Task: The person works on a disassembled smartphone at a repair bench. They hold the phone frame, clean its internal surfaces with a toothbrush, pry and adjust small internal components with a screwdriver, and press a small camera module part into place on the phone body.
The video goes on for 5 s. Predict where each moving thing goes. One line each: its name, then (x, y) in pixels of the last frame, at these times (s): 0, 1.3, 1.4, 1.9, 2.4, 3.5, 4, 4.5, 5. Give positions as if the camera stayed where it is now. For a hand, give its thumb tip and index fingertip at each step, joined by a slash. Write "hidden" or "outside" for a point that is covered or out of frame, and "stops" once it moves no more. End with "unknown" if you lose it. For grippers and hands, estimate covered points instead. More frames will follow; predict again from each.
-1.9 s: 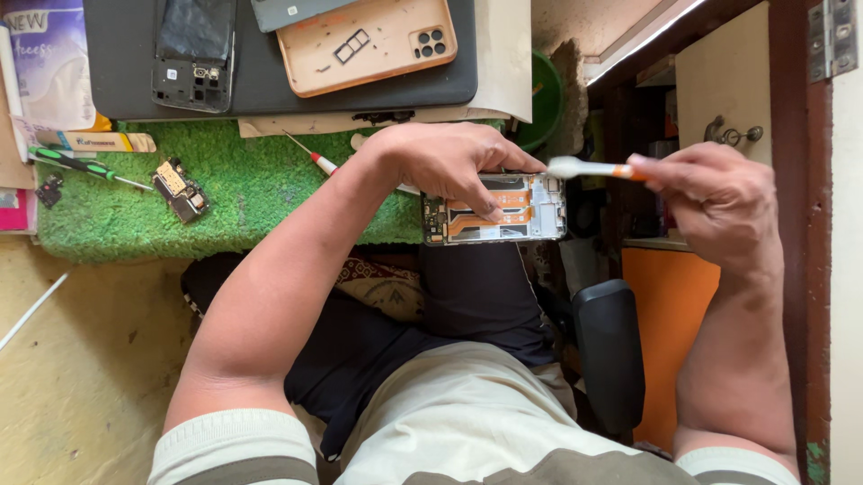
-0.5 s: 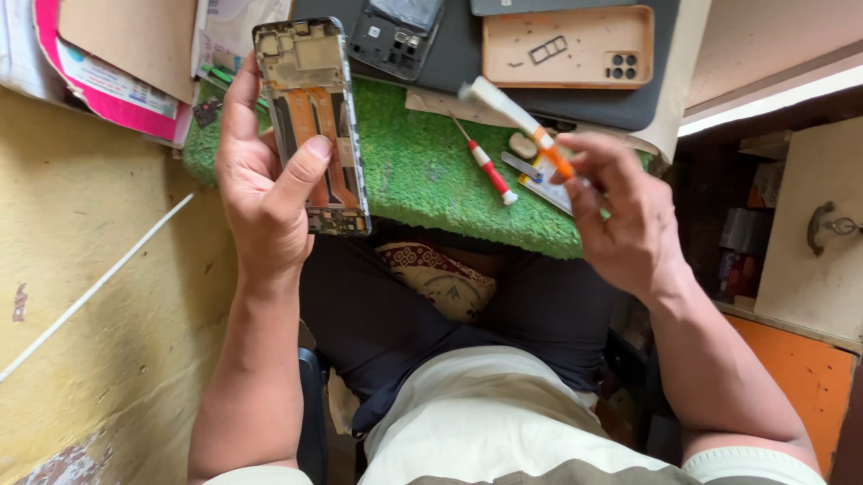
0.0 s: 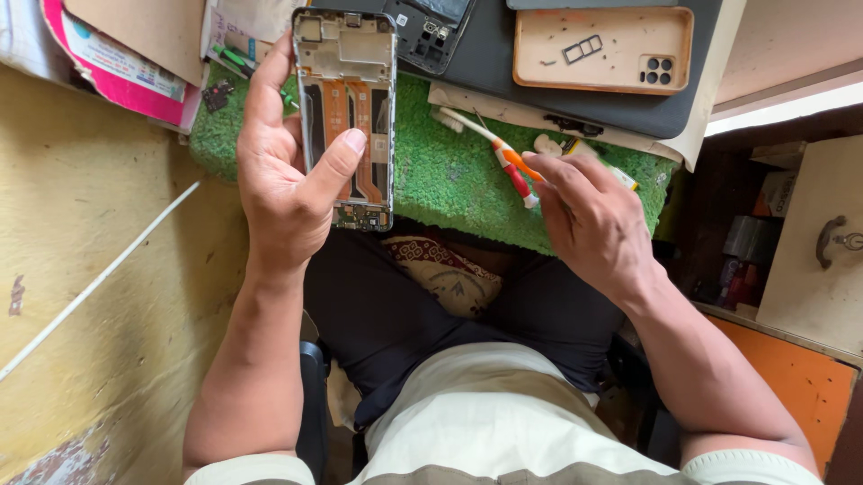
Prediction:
phone frame with orange flex cables: (345, 119) (386, 138) (383, 138) (415, 167) (421, 183) (470, 214) (417, 215) (414, 184) (437, 211)
orange and white toothbrush: (502, 148) (519, 134) (519, 134) (519, 134) (519, 134) (519, 134) (521, 131) (556, 156) (579, 150)
left hand: (355, 136)/(300, 38) (388, 156)/(348, 64) (387, 151)/(348, 55) (409, 181)/(394, 92) (419, 196)/(416, 102) (462, 234)/(461, 137) (412, 214)/(419, 141) (408, 186)/(404, 107) (433, 211)/(444, 139)
right hand: (544, 183)/(534, 153) (419, 266)/(451, 157) (440, 267)/(465, 154) (667, 153)/(660, 150) (765, 75)/(778, 88) (617, 152)/(635, 157) (546, 147)/(543, 128) (603, 170)/(575, 154) (616, 160)/(593, 151)

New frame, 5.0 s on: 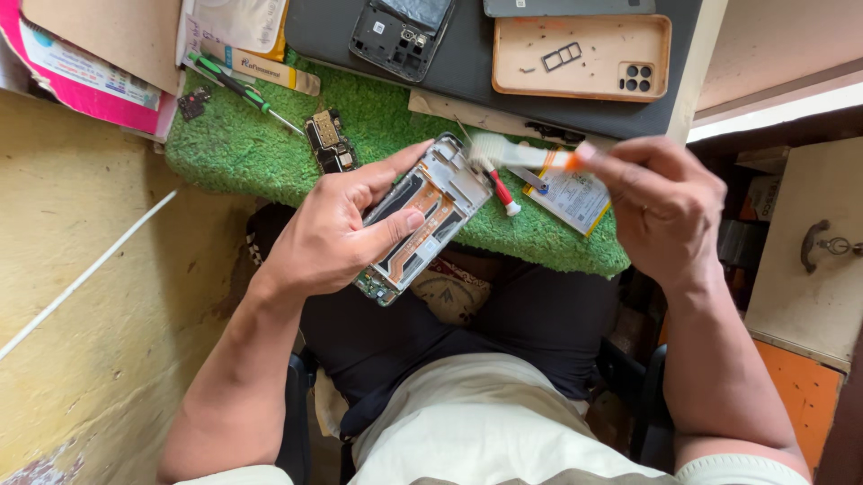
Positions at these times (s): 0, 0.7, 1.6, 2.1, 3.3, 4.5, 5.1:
phone frame with orange flex cables: (423, 218) (448, 269) (447, 264) (441, 262) (418, 181) (409, 132) (409, 132)
orange and white toothbrush: (564, 159) (568, 200) (575, 200) (567, 236) (619, 170) (526, 217) (540, 217)
left hand: (419, 218)/(430, 146) (446, 269)/(477, 211) (445, 261)/(476, 205) (441, 260)/(477, 204) (413, 193)/(385, 142) (463, 183)/(449, 162) (436, 168)/(451, 177)
right hand: (602, 166)/(579, 157) (614, 186)/(583, 180) (617, 195)/(583, 188) (612, 213)/(571, 214) (637, 166)/(638, 146) (548, 234)/(536, 221) (573, 225)/(554, 221)

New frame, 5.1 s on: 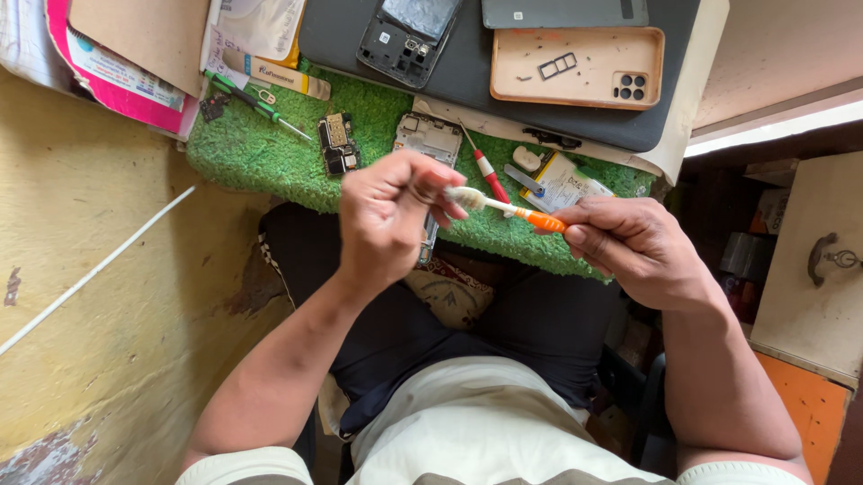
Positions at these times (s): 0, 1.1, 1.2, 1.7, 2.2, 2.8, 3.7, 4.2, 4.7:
orange and white toothbrush: (534, 218) (589, 183) (570, 199) (530, 237) (567, 192) (590, 171) (522, 171) stops
phone motherboard with camera modules: (338, 144) (418, 170) (436, 183) (457, 194) (456, 196) (422, 161) (431, 179) (407, 168) (418, 173)
left hand: (438, 171)/(453, 181) (382, 200)/(425, 111) (401, 212)/(448, 132) (434, 238)/(452, 132) (433, 241)/(450, 132) (399, 202)/(420, 108) (400, 220)/(437, 120) (370, 216)/(412, 103) (380, 218)/(423, 110)
right hand: (574, 231)/(555, 227) (593, 211)/(591, 175) (576, 231)/(568, 189) (568, 250)/(542, 215) (578, 220)/(564, 189) (601, 196)/(595, 176) (510, 249)/(504, 252) (371, 269)/(365, 258) (341, 255)/(334, 229)

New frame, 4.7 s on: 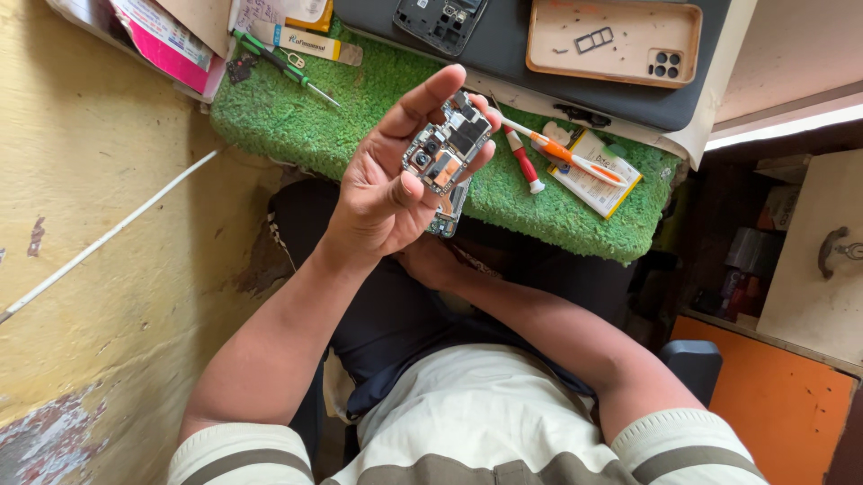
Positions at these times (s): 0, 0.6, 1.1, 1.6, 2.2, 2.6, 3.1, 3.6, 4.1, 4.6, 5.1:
phone motherboard with camera modules: (448, 143) (467, 156) (527, 189) (536, 195) (533, 200) (527, 201) (524, 207) (521, 207) (521, 205) (538, 225) (561, 242)
left hand: (410, 185)/(453, 81) (442, 195)/(475, 89) (493, 208)/(523, 171) (517, 226)/(535, 181) (520, 223)/(535, 176) (516, 212)/(527, 174) (520, 214)/(531, 182) (517, 213)/(531, 182) (517, 213)/(533, 184) (523, 256)/(553, 196) (536, 244)/(557, 217)
right hand: (354, 234)/(347, 208) (433, 346)/(426, 336) (540, 207)/(559, 181) (538, 208)/(595, 166) (528, 220)/(589, 190) (546, 216)/(568, 195) (539, 228)/(546, 198) (541, 232)/(534, 206) (550, 232)/(529, 213) (536, 249)/(544, 218) (547, 257)/(562, 229)

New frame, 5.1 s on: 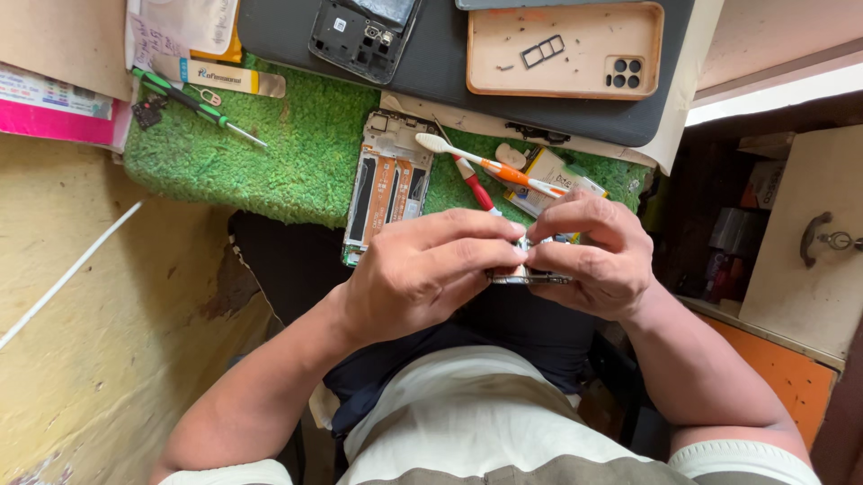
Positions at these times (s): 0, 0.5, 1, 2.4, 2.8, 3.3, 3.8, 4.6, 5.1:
phone frame with orange flex cables: (387, 186) (387, 186) (387, 186) (387, 186) (387, 186) (323, 167) (405, 204) (472, 248) (471, 250)
phone motherboard with camera modules: (527, 267) (529, 280) (529, 283) (504, 218) (547, 162) (466, 186) (503, 144) (495, 184) (489, 189)
left hand: (501, 271)/(517, 249) (496, 300)/(515, 270) (500, 299)/(516, 270) (490, 264)/(461, 178) (425, 225)/(344, 135) (350, 217)/(275, 137) (450, 235)/(412, 145) (485, 247)/(472, 197) (486, 245)/(472, 195)
right hand: (516, 277)/(529, 250) (521, 300)/(535, 262) (521, 294)/(530, 271) (521, 235)/(550, 184) (549, 191)/(604, 134) (487, 218)/(518, 163) (507, 180)/(555, 135) (504, 218)/(570, 169) (525, 205)/(559, 166)

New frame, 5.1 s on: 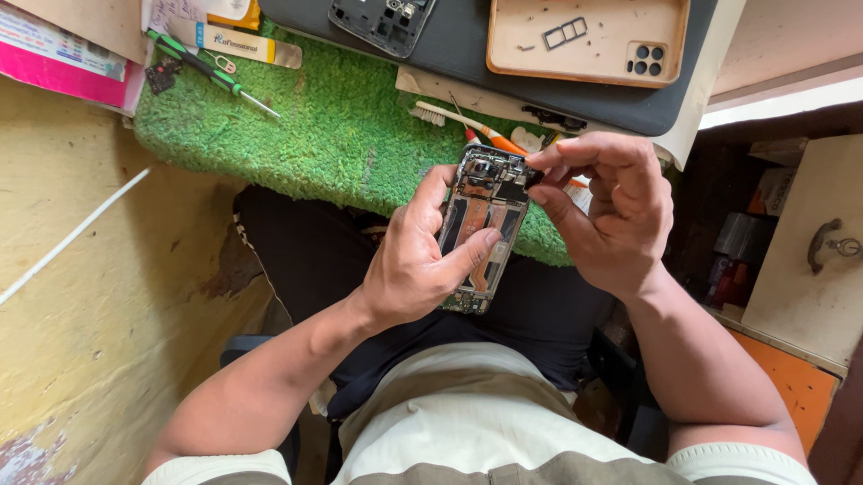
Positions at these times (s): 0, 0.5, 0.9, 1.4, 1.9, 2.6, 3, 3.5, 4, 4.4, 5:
phone motherboard with camera modules: (499, 176) (501, 179) (499, 186) (503, 192) (499, 193) (502, 196) (504, 200) (506, 198) (509, 194) stops
left hand: (493, 233)/(482, 183) (485, 222)/(487, 187) (465, 198)/(482, 197) (472, 203)/(478, 204) (458, 189)/(474, 207) (459, 189)/(465, 219) (463, 194)/(480, 217) (465, 192)/(476, 215) (475, 227)/(504, 202) (481, 238)/(502, 205) (482, 238)/(507, 200)
right hand: (534, 195)/(572, 156) (530, 192)/(559, 142) (527, 195)/(544, 151) (524, 205)/(526, 166) (511, 225)/(526, 166) (514, 218)/(529, 176) (518, 224)/(541, 182) (520, 223)/(542, 180) (528, 217)/(555, 179) (548, 202)/(563, 185) (548, 212)/(551, 180)

